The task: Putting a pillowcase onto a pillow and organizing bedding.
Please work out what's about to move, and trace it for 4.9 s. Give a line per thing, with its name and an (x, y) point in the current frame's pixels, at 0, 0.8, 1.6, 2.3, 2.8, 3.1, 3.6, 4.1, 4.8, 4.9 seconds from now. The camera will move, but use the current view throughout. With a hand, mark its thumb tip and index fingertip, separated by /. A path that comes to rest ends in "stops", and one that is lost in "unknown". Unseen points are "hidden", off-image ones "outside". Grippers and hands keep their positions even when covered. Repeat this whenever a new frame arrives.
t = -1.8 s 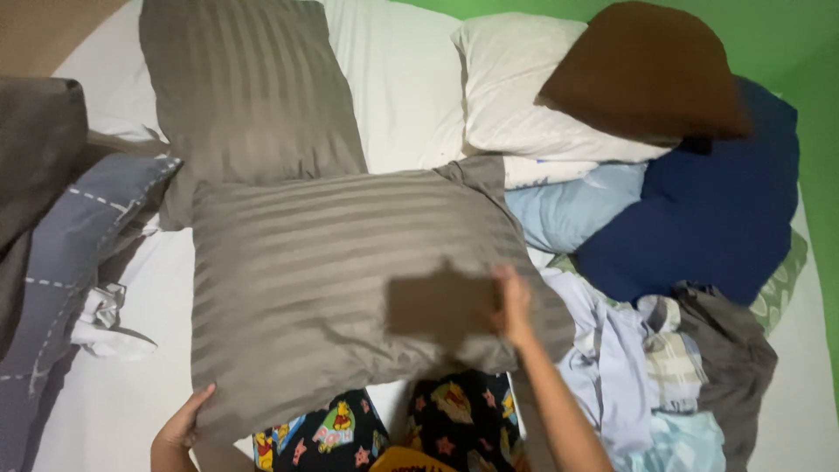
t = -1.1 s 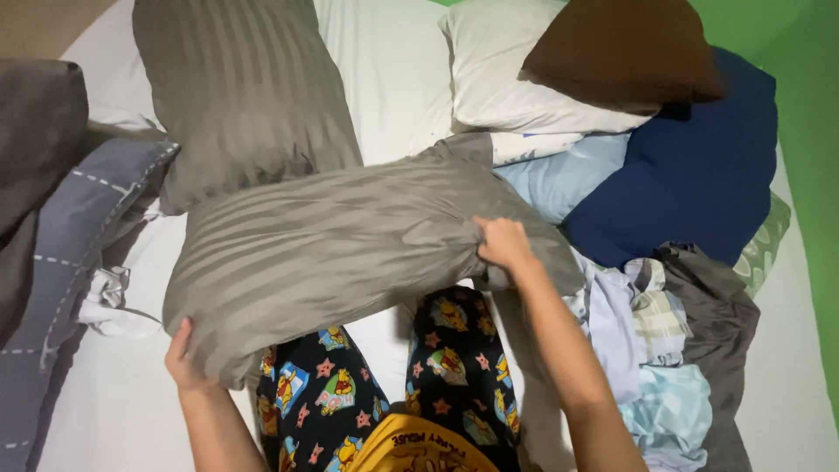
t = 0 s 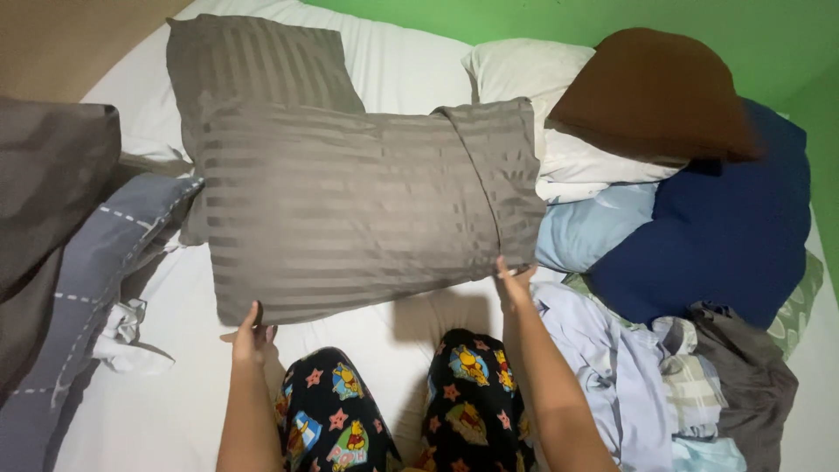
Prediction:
gray striped pillow: (367, 207) (364, 270) (366, 303) (362, 297) (340, 305) (331, 305) (334, 297) (335, 272) (309, 42) (300, 57)
left hand: (257, 294)/(263, 299) (101, 372)/(123, 365) (321, 267)/(293, 246) (242, 262)/(202, 281) (180, 319)/(164, 339) (183, 360)/(196, 375) (192, 360)/(198, 374) (245, 332)/(256, 323) (234, 128)/(210, 116) (290, 167)/(274, 161)
right hand: (498, 254)/(536, 257) (570, 239)/(592, 249) (464, 233)/(477, 211) (508, 166)/(512, 175) (522, 209)/(529, 212) (450, 235)/(459, 213) (415, 264)/(437, 230) (462, 251)/(453, 252) (447, 108)/(453, 99) (461, 136)/(467, 131)

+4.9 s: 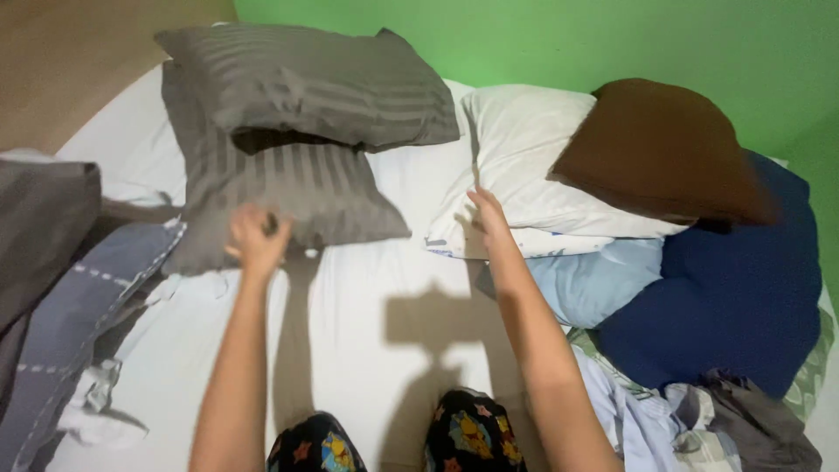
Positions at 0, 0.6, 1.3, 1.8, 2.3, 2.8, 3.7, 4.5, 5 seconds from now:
white bare pillow: (531, 160) (531, 160) (541, 163) (548, 206) (498, 264) (432, 318) (350, 427) (363, 387) (403, 419)
gray striped pillowcase: (758, 422) (758, 422) (758, 422) (758, 422) (758, 422) (758, 422) (758, 422) (758, 422) outside
brown cushion: (658, 155) (658, 155) (658, 155) (704, 166) (654, 185) stops
plaid pillowcase: (695, 430) (695, 430) (695, 430) (695, 430) (695, 430) (695, 430) (695, 430) (695, 430) (663, 461)
left hand: (291, 223)/(275, 215) (472, 242)/(461, 212) (523, 212)/(513, 190) (482, 262)/(476, 238) (438, 367)/(430, 332) (308, 376)/(341, 381) (239, 408)/(225, 421) (412, 362)/(411, 331) outside
right hand: (470, 194)/(475, 187) (562, 244)/(571, 210) (546, 240)/(555, 198) (613, 221)/(623, 215) (572, 263)/(598, 258) (496, 308)/(495, 284) (435, 370)/(440, 362) (525, 396)/(543, 368) outside

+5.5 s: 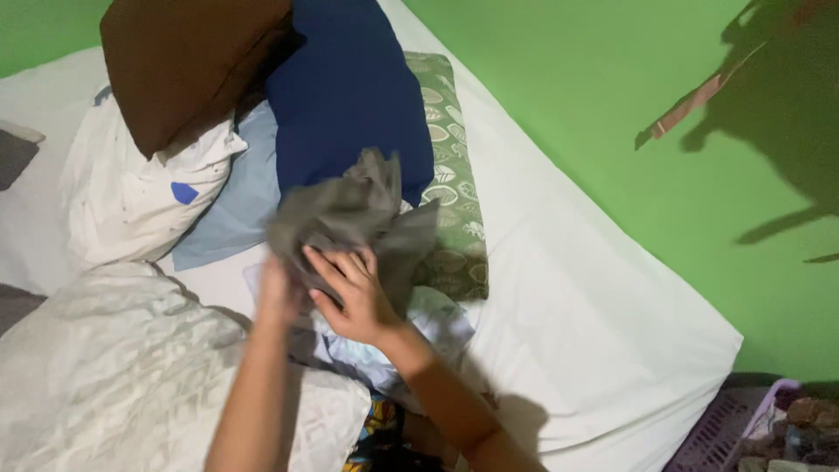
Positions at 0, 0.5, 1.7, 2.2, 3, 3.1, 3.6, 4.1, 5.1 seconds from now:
gray striped pillowcase: (354, 229) (273, 225) (37, 463) outside stops
brown cushion: (190, 63) (190, 63) (190, 63) (190, 63) (190, 63) (190, 63) (190, 63) (184, 99) (223, 73)
white bear-print pillow: (138, 184) (138, 184) (138, 184) (138, 184) (160, 201) (186, 234) (207, 249) (222, 242) (222, 242)
lavender pillowcase: (354, 351) (354, 351) (310, 310) (263, 311) stops
plaid pillowcase: (401, 271) (393, 293) (311, 277) (324, 263) stops
left hand: (279, 246)/(295, 233) (123, 229)/(157, 203) (61, 446)/outside (223, 371)/(177, 362) (221, 359)/(174, 353) (209, 360)/(163, 356) (178, 344)/(105, 346) (241, 283)/(199, 271) (249, 288)/(206, 275)
right hand: (317, 290)/(313, 251) (423, 249)/(426, 241) (390, 259)/(380, 251) (241, 242)/(199, 217) (217, 219)/(207, 188) (231, 269)/(217, 238) (198, 247)/(168, 190) (195, 169)/(200, 91) (290, 37)/(303, 19)

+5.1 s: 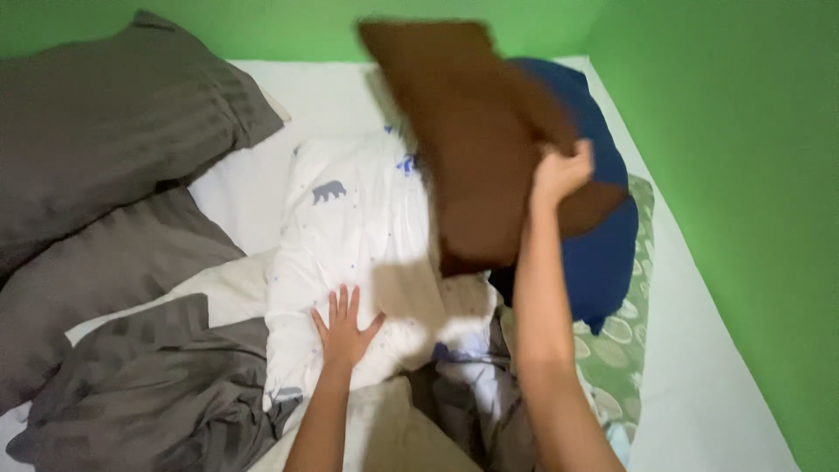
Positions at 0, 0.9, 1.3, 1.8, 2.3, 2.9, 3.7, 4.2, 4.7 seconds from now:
brown cushion: (482, 151) (669, 185) stops
navy blue pillow: (590, 236) (588, 190) (625, 182) (587, 215) stops
white bear-print pillow: (361, 256) (361, 256) (361, 256) (322, 219) (320, 222) (418, 311) stops
light blue floral pillow: (438, 261) (438, 261) (438, 261) (467, 224) (469, 203) (495, 199) stops
lavender pillowcase: (472, 393) (472, 393) (472, 393) (472, 393) (472, 393) (524, 455) (493, 460) (493, 460) (529, 402)
plaid pillowcase: (528, 375) (528, 375) (528, 375) (528, 375) (528, 375) (514, 381) (369, 265) (398, 259) (385, 258)
turquoise patterned pillowcase: (613, 443) (613, 443) (613, 443) (613, 443) (613, 443) (613, 443) outside (724, 356) (724, 356)
left hand: (384, 319)/(355, 288) (383, 321)/(353, 291) (393, 357)/(358, 295) (259, 260)/(237, 269) (256, 265)/(239, 260) (484, 405)/(474, 334) (350, 277)/(347, 260) (376, 272)/(386, 277) (374, 278)/(339, 274)
right hand: (547, 144)/(567, 136) (535, 273)/(524, 244) (621, 249)/(662, 224) (505, 238)/(511, 219) (532, 203)/(548, 191) (521, 343)/(511, 331) (524, 422)/(512, 394) (486, 406)/(510, 349) (594, 352)/(591, 343)

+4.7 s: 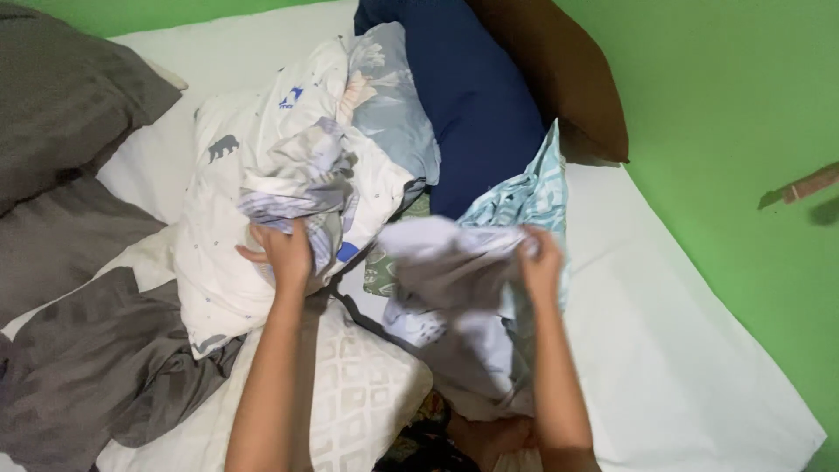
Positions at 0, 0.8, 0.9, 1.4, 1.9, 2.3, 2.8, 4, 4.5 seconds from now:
gray striped pillowcase: (107, 367) (107, 367) (107, 367) (107, 367) (107, 367) (107, 367) (120, 378) (138, 378) (136, 397)
white bear-print pillow: (262, 177) (262, 177) (262, 177) (262, 177) (268, 196) (230, 170) (303, 151) (317, 152) (317, 152)
lavender pillowcase: (452, 282) (482, 324) stops
plaid pillowcase: (299, 186) (486, 208) (502, 233) (504, 251) stops
left hand: (298, 212)/(266, 217) (470, 254)/(458, 237) (483, 275)/(479, 248) (440, 281)/(446, 259) (287, 263)/(236, 244) (296, 258)/(245, 249) (294, 287)/(248, 256) (205, 399)/(188, 394) (198, 399)/(195, 395)
right hand: (522, 238)/(520, 231) (551, 234)/(571, 204) (534, 237)/(548, 211) (543, 236)/(549, 215) (373, 223)/(343, 192) (292, 161)/(281, 155) (420, 157)/(412, 129) (275, 325)/(272, 314) (255, 391)/(257, 354)

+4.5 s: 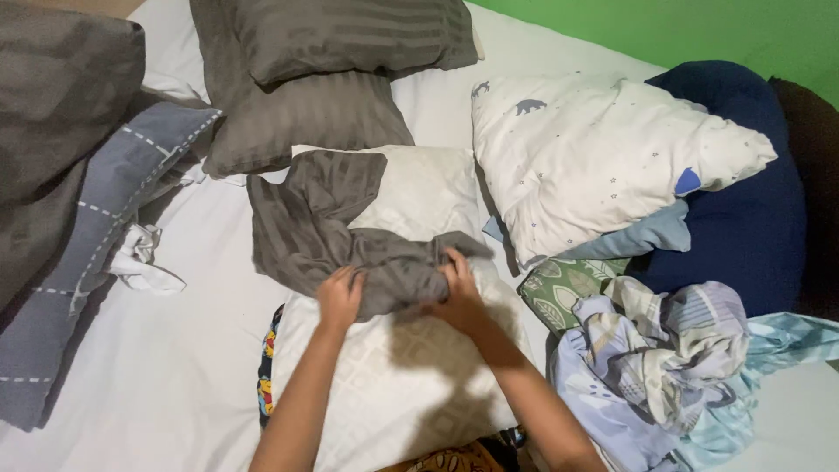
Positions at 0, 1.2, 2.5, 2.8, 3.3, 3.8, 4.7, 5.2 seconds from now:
white bare pillow: (393, 328) (393, 316) (403, 369) stops
gray striped pillowcase: (351, 243) (359, 241) (366, 260) (382, 273) (390, 283) (362, 265) (396, 252) (380, 219)
left hand: (364, 276)/(360, 272) (364, 289)/(329, 258) (335, 304)/(334, 268) (367, 333)/(369, 309) (340, 283)/(306, 255) (298, 271)/(316, 263) (370, 286)/(322, 234) (279, 219)/(272, 210)
right hand: (419, 299)/(437, 274) (451, 268)/(465, 250) (467, 268)/(472, 257) (487, 224)/(493, 196) (442, 282)/(461, 233) (407, 170)/(429, 142) (484, 226)/(477, 205) (507, 225)/(501, 211)

